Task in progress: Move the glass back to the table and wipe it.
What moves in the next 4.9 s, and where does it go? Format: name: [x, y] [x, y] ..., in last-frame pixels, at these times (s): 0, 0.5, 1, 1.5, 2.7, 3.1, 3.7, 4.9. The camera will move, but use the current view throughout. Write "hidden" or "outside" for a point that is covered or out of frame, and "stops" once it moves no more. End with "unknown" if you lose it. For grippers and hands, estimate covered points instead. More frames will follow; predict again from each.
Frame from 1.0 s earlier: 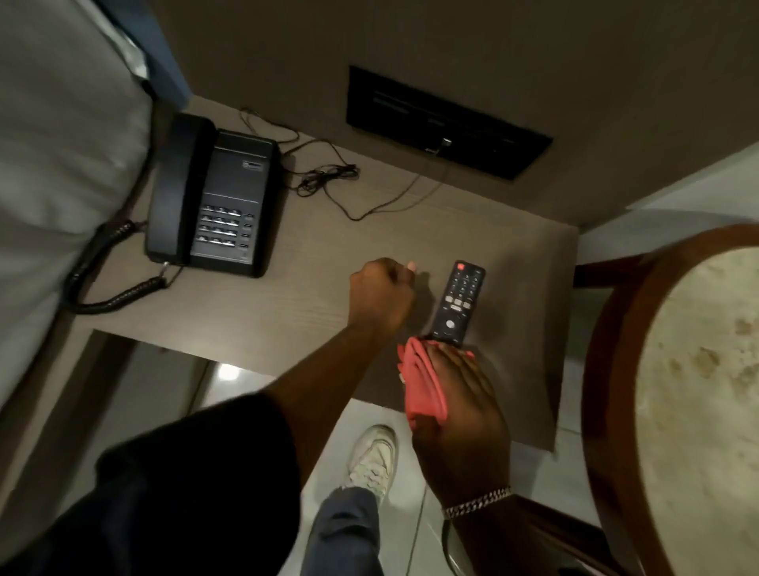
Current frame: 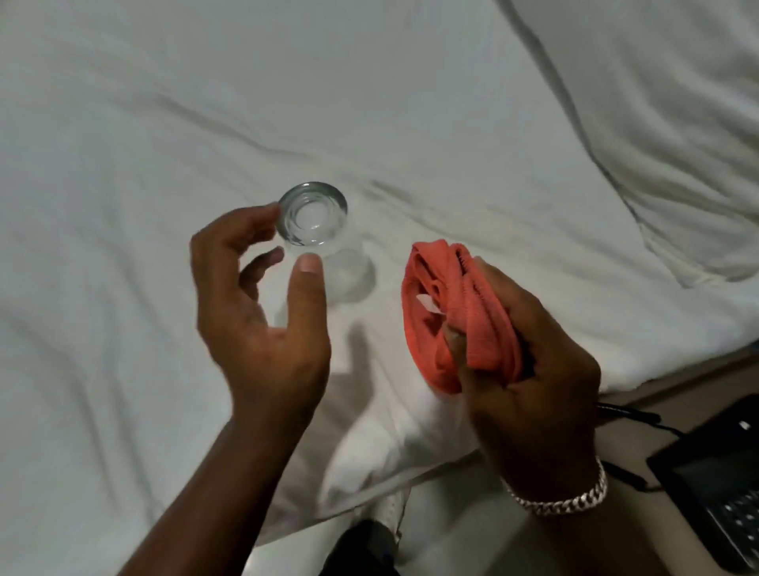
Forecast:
red cleaning cloth: [457, 315] outside outside outside outside outside outside outside
clear drinking glass: [318, 238] [692, 510] outside outside outside outside outside outside

